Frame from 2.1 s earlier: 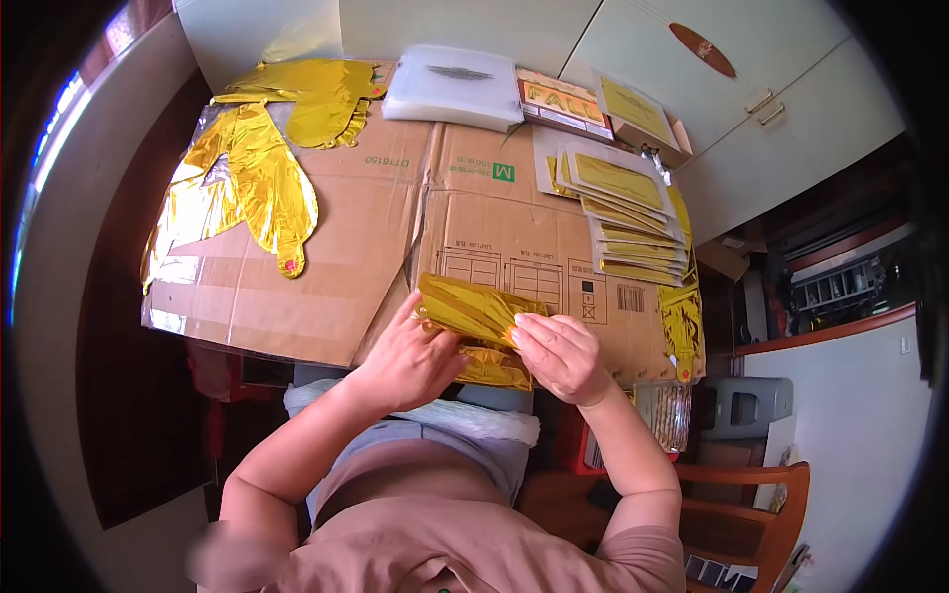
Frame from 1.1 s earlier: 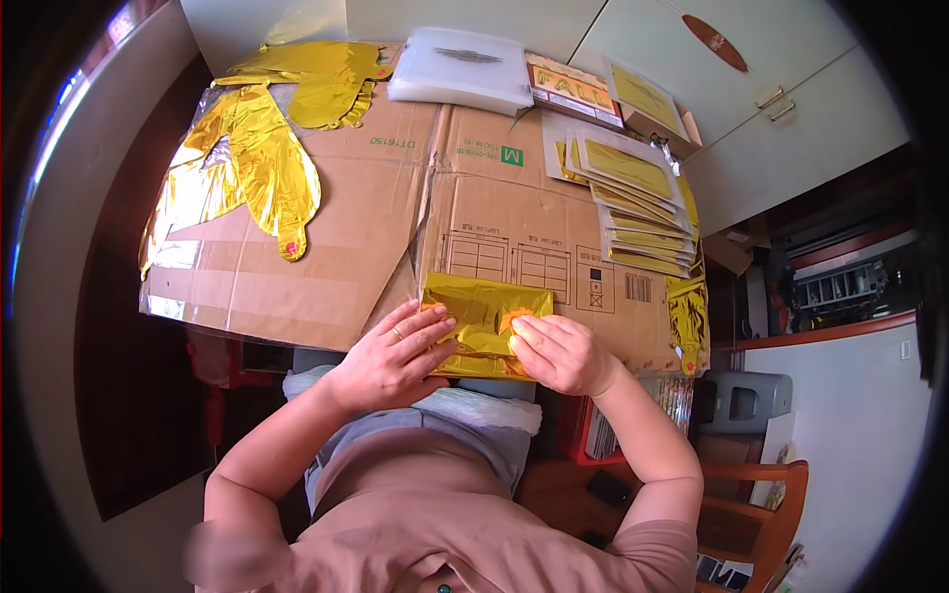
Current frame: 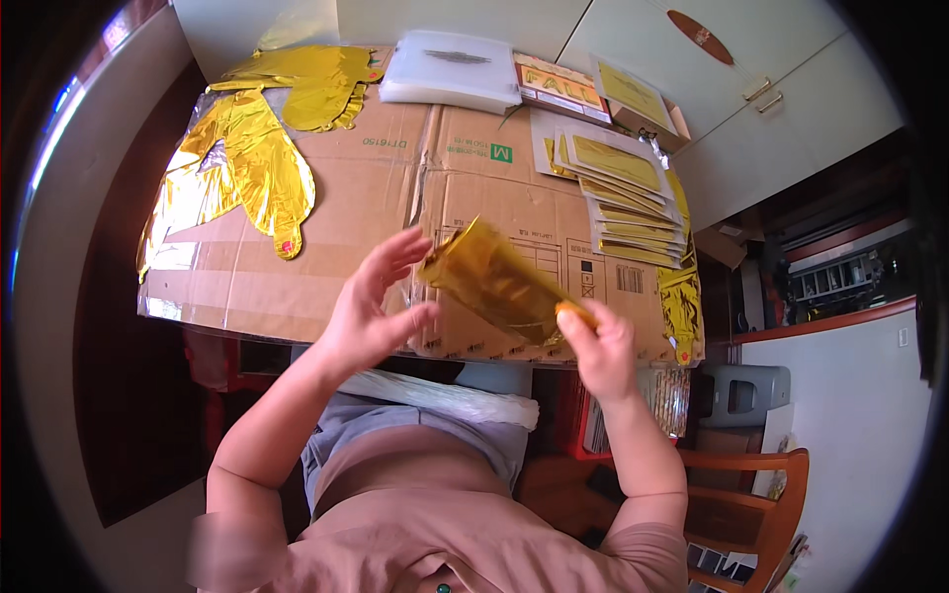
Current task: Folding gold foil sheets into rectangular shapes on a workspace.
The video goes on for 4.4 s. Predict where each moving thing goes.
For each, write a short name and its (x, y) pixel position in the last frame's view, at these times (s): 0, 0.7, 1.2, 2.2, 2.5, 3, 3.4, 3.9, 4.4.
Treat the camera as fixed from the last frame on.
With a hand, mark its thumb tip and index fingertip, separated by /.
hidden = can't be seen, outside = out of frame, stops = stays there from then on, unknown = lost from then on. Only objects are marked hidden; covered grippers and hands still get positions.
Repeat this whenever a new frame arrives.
folded gold foil balloon: (497, 285) (496, 283) (479, 282) (482, 289) (487, 286) (497, 327) (497, 359) (493, 350) (478, 318)
left hand: (438, 310)/(416, 227) (447, 270)/(458, 256) (467, 309)/(471, 287) (449, 283)/(465, 272) (444, 289)/(457, 270) (459, 358)/(476, 321) (424, 373)/(466, 337) (442, 363)/(464, 322) (449, 364)/(457, 294)
right hand: (557, 321)/(552, 307) (546, 305)/(532, 292) (514, 328)/(504, 315) (529, 311)/(524, 302) (542, 302)/(535, 288) (560, 329)/(563, 319) (556, 348)/(553, 338) (554, 348)/(549, 342) (546, 334)/(540, 324)

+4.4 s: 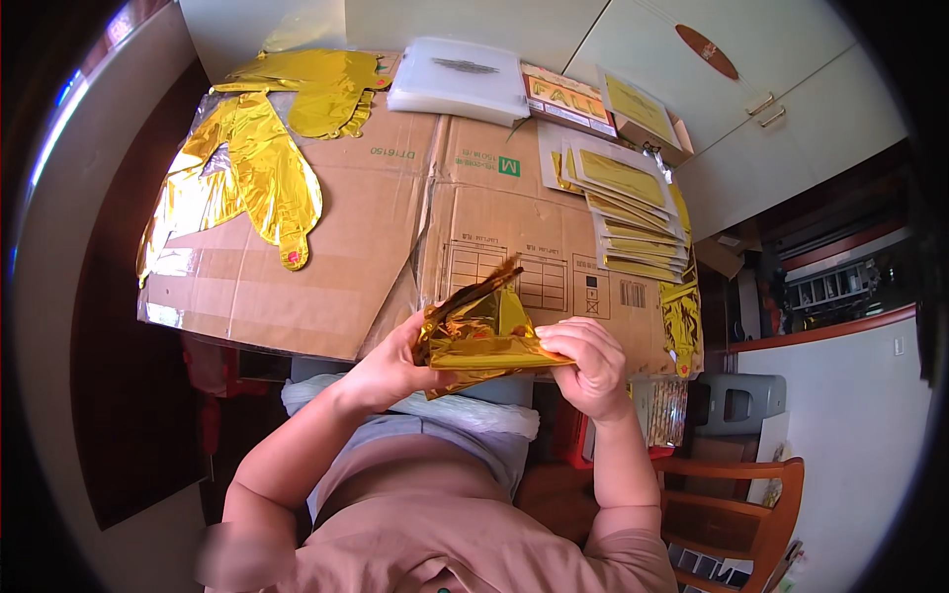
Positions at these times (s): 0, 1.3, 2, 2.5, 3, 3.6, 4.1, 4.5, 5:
folded gold foil balloon: (486, 334) (487, 321) (483, 334) (486, 335) (486, 313) (464, 288) (479, 289) (493, 296) (491, 298)
left hand: (457, 378)/(465, 308) (450, 328)/(472, 294) (452, 311)/(461, 307) (436, 298)/(462, 286) (446, 305)/(461, 292) (414, 285)/(429, 265) (433, 283)/(421, 225) (426, 289)/(412, 216) (451, 318)/(461, 290)
right hand: (552, 349)/(548, 341) (528, 290)/(518, 275) (533, 311)/(520, 298) (542, 303)/(527, 293) (540, 290)/(530, 275) (549, 304)/(520, 289) (532, 313)/(535, 283) (539, 318)/(553, 284) (539, 313)/(550, 284)

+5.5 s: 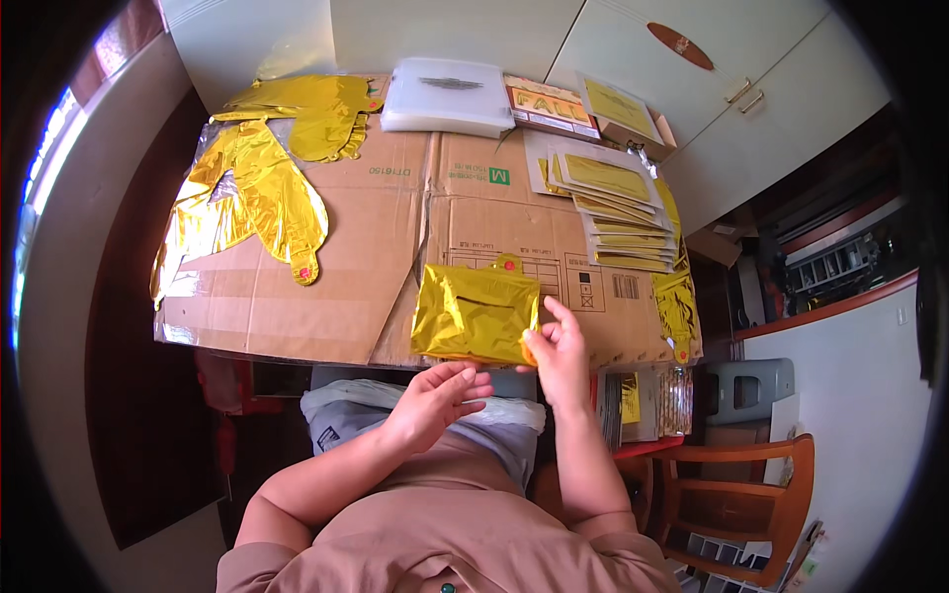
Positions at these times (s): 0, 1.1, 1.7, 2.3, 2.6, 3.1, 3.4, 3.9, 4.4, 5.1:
folded gold foil balloon: (476, 313) (460, 330) (479, 310) (486, 302) (482, 295) (483, 293) (491, 300) (495, 293) (497, 291) (500, 301)
left hand: (465, 369)/(479, 368) (437, 316)/(451, 310) (432, 331)/(433, 264) (437, 327)/(456, 275) (438, 326)/(446, 265) (444, 329)/(437, 251) (430, 299)/(434, 257) (480, 318)/(473, 254) (457, 289)/(455, 236) (439, 323)/(438, 280)
right hand: (526, 332)/(544, 299) (504, 306)/(498, 290) (518, 298)/(521, 288) (519, 288)/(516, 281) (521, 291)/(510, 276) (518, 296)/(514, 275) (524, 288)/(515, 268) (521, 275)/(535, 233) (511, 261)/(494, 221) (559, 295)/(562, 296)

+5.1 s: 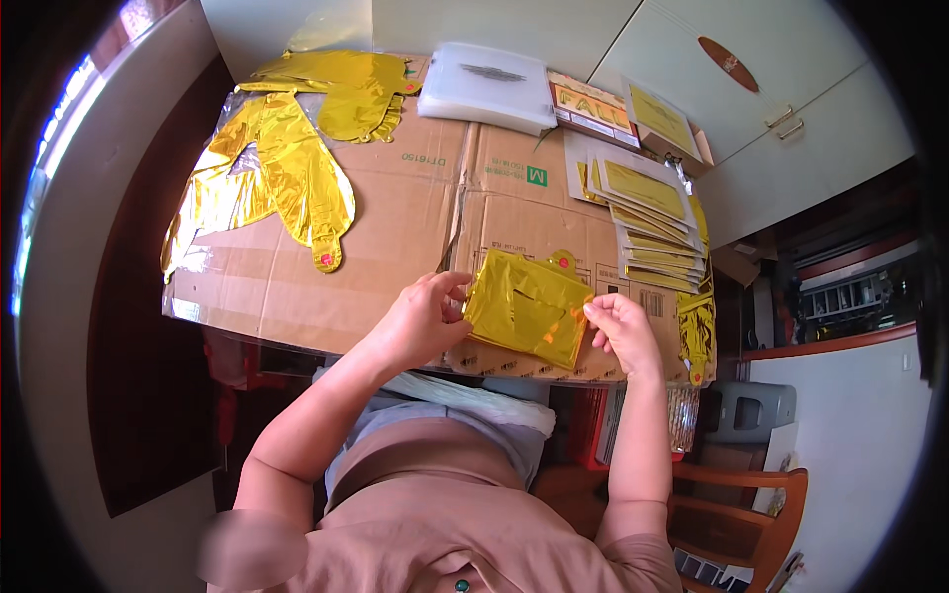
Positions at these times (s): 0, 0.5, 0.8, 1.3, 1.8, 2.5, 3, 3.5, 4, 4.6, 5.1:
folded gold foil balloon: (526, 307) (525, 304) (527, 303) (512, 342) (506, 355) (503, 351) (504, 351) (510, 320) stops
left hand: (464, 324)/(466, 278) (481, 283)/(483, 229) (487, 292)/(491, 232) (462, 395)/(480, 382) (444, 385)/(460, 360) (446, 379)/(456, 370) (445, 374)/(458, 363) (453, 346)/(455, 307) (457, 342)/(445, 307) (456, 345)/(434, 272) (454, 349)/(436, 270)
right hand: (587, 306)/(588, 307) (577, 291)/(582, 279) (589, 294)/(598, 285) (559, 396)/(557, 366) (547, 393)/(543, 380) (546, 383)/(548, 371) (545, 383)/(543, 371) (546, 351)/(544, 335) (543, 347)/(544, 344) (546, 334)/(550, 338) (557, 327)/(572, 308)

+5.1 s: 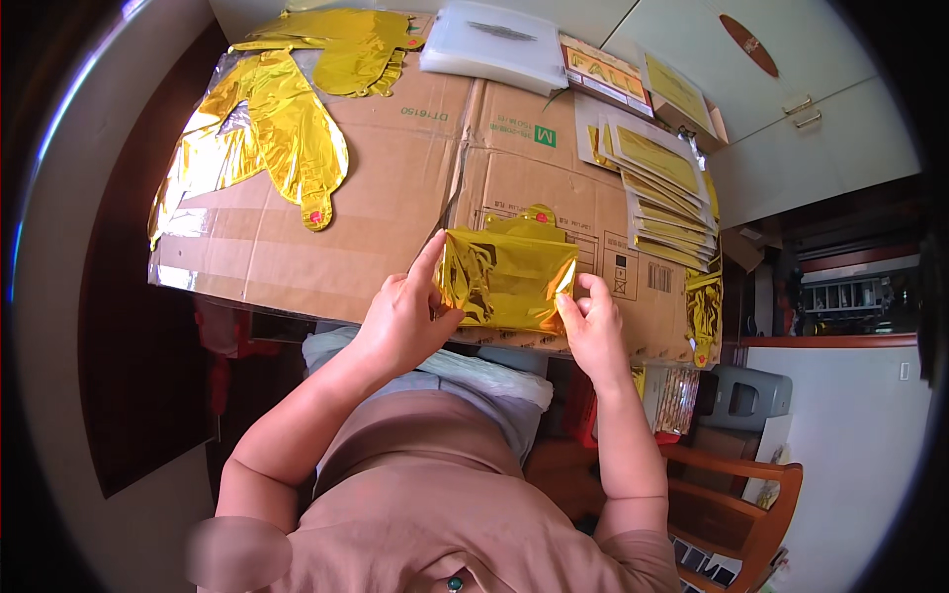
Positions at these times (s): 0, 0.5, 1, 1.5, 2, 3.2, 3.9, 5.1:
left hand: (450, 314)/(432, 229) (466, 311)/(470, 247) (502, 317)/(484, 242) (490, 308)/(479, 238) (450, 307)/(445, 241) (482, 272)/(488, 258) (452, 307)/(455, 289) (433, 319)/(413, 239)
right hand: (560, 295)/(577, 276) (556, 302)/(574, 276) (558, 300)/(580, 262) (562, 299)/(574, 262) (560, 300)/(581, 264) (558, 313)/(564, 289) (556, 305)/(563, 318) (555, 315)/(566, 289)

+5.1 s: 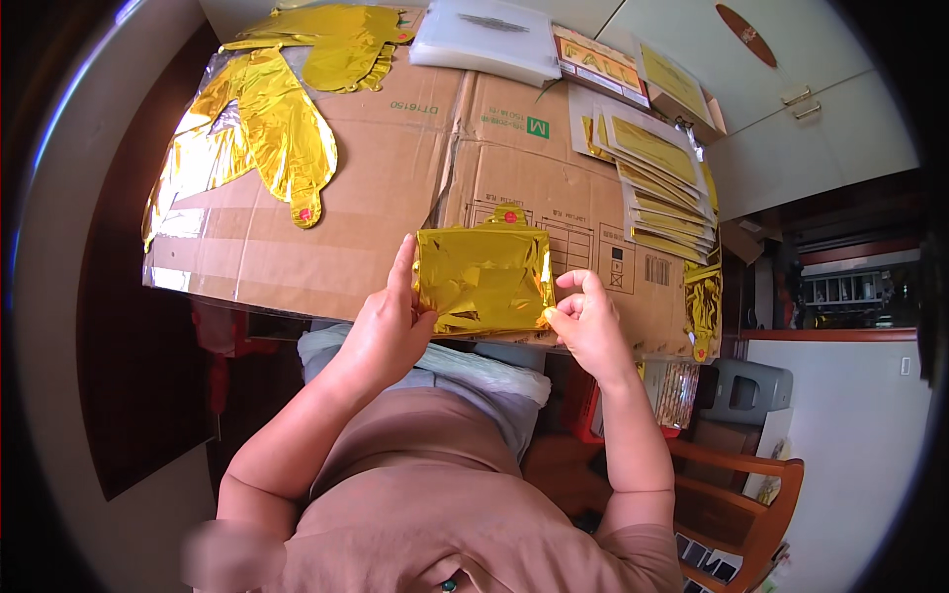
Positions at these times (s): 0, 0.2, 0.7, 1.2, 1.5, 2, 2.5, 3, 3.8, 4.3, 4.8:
left hand: (425, 315)/(403, 235) (426, 316)/(402, 234) (424, 319)/(397, 240) (469, 334)/(498, 291) (497, 316)/(488, 249) (494, 310)/(483, 247) (491, 315)/(477, 249) (490, 314)/(475, 242) (449, 254)/(450, 219) (442, 229)/(451, 205) (461, 217)/(473, 189)
right hand: (550, 310)/(562, 283) (551, 310)/(563, 285) (550, 310)/(559, 290) (547, 309)/(554, 290) (551, 310)/(557, 287) (494, 298)/(514, 243) (505, 286)/(531, 230) (550, 302)/(560, 303) (545, 307)/(550, 313) stops

